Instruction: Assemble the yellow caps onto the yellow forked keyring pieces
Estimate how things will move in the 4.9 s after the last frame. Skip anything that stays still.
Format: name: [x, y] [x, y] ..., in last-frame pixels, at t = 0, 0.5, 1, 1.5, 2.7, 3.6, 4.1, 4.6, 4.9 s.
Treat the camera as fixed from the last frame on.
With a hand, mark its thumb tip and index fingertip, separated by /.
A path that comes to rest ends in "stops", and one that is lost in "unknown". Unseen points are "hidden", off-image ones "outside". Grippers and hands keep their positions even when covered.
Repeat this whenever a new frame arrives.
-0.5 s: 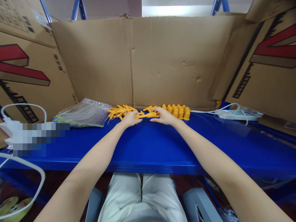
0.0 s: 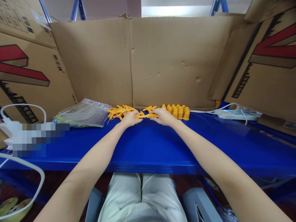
yellow forked keyring piece: [141, 117] [141, 116] [141, 117] [141, 117] [143, 115] [143, 115] [142, 111] [142, 108] [142, 100]
yellow cap: [152, 116] [152, 115] [152, 117] [153, 116] [153, 118] [154, 115] [153, 110] [151, 106] [150, 103]
left hand: [142, 120]/[139, 116] [142, 119]/[140, 116] [142, 120]/[141, 116] [144, 120]/[140, 117] [143, 118]/[141, 113] [143, 118]/[141, 113] [142, 115]/[141, 110] [141, 116]/[138, 102] [136, 114]/[138, 108]
right hand: [151, 119]/[150, 116] [151, 119]/[151, 118] [150, 119]/[152, 120] [149, 119]/[149, 116] [148, 116]/[150, 121] [148, 120]/[155, 119] [150, 115]/[150, 110] [148, 108]/[149, 103] [147, 106]/[145, 100]

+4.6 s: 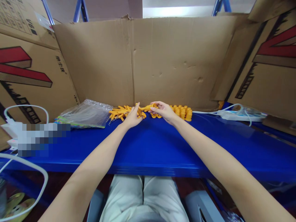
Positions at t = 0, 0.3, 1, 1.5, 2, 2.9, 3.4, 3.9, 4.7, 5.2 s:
yellow forked keyring piece: [144, 109] [144, 101] [146, 109] stops
yellow cap: [153, 107] [152, 104] hidden hidden hidden [152, 115] [152, 115] [152, 115] hidden hidden
yellow forked keyring piece: hidden hidden hidden hidden hidden [132, 105] [133, 108] [135, 112] [139, 115] [142, 117]
yellow cap: hidden hidden [176, 116] [176, 116] [176, 116] [176, 118] [171, 118] [167, 117] [154, 117] [154, 118]
left hand: [142, 117]/[140, 103] [138, 115]/[140, 109] [139, 123]/[140, 122] [140, 123]/[140, 121] [138, 122]/[139, 121] [133, 107]/[129, 102] [136, 108]/[135, 107] [134, 110]/[134, 107] [137, 113]/[137, 109] [140, 121]/[142, 114]
right hand: [150, 109]/[151, 104] [148, 107]/[147, 101] [149, 117]/[146, 115] [150, 116]/[147, 114] [149, 117]/[147, 114] [175, 116]/[176, 114] unknown

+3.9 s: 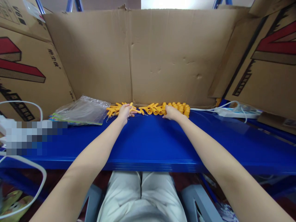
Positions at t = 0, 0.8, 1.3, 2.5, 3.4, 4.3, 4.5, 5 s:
yellow forked keyring piece: [133, 109] [137, 112] [140, 114] stops
yellow cap: [165, 114] [152, 114] [152, 114] [150, 114] [150, 112] [151, 114] [152, 114] [153, 116]
left hand: [132, 107]/[132, 104] [135, 110]/[135, 106] [139, 118]/[141, 111] [138, 118]/[137, 114] [141, 118]/[138, 114] [143, 118]/[139, 114] stops
right hand: [163, 117]/[163, 111] [152, 118]/[149, 114] [152, 118]/[149, 112] [150, 111]/[154, 117] [150, 117]/[149, 109] [150, 117]/[150, 116] [149, 117]/[152, 118] [149, 114]/[152, 119]

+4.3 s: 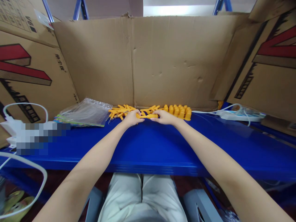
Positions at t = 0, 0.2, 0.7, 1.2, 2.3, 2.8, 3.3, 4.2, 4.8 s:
yellow forked keyring piece: [141, 117] [142, 117] [142, 117] [143, 116] [156, 103] [142, 106] [145, 109] stops
yellow cap: [153, 117] [153, 116] [154, 118] [155, 117] [162, 106] hidden hidden hidden [151, 113]
left hand: [144, 120]/[140, 116] [144, 120]/[140, 116] [145, 120]/[142, 116] [145, 119]/[143, 114] [136, 118]/[136, 116] stops
right hand: [151, 119]/[152, 118] [151, 119]/[153, 120] [151, 116]/[153, 121] [151, 115]/[153, 119] [160, 104]/[159, 103] [146, 114]/[141, 111] [146, 116]/[145, 113] [147, 116]/[148, 110] [179, 109]/[179, 107]

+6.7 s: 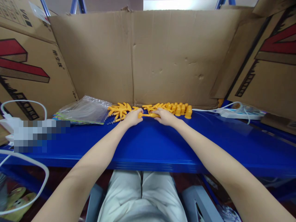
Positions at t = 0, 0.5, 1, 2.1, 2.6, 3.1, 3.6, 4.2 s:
right hand: [155, 118]/[150, 113] [153, 118]/[149, 112] [154, 111]/[156, 119] [155, 107]/[157, 118] [153, 111]/[154, 114] [153, 118]/[151, 114] [152, 118]/[150, 114] [153, 118]/[152, 116]

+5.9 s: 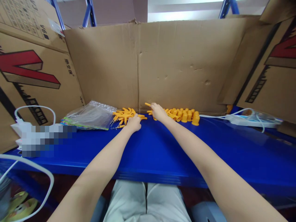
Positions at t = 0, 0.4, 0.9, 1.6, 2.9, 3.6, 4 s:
yellow forked keyring piece: [148, 105] [145, 112] stops
yellow forked keyring piece: [141, 117] [141, 118] [142, 118] [142, 118] [144, 122] [146, 124] [147, 123]
yellow cap: [196, 119] [196, 119] [196, 119] [196, 119] [190, 122] [171, 122] [164, 123]
left hand: [138, 123]/[140, 122] [138, 124]/[140, 121] [138, 124]/[140, 122] [150, 125]/[146, 121] [141, 125]/[146, 122] [142, 126]/[145, 124] [143, 124]/[144, 123]
right hand: [153, 111]/[149, 108] [150, 119]/[147, 115] [147, 119]/[146, 116] [150, 118]/[148, 113] [186, 122]/[185, 121] [167, 127]/[169, 122] [164, 125]/[161, 122]

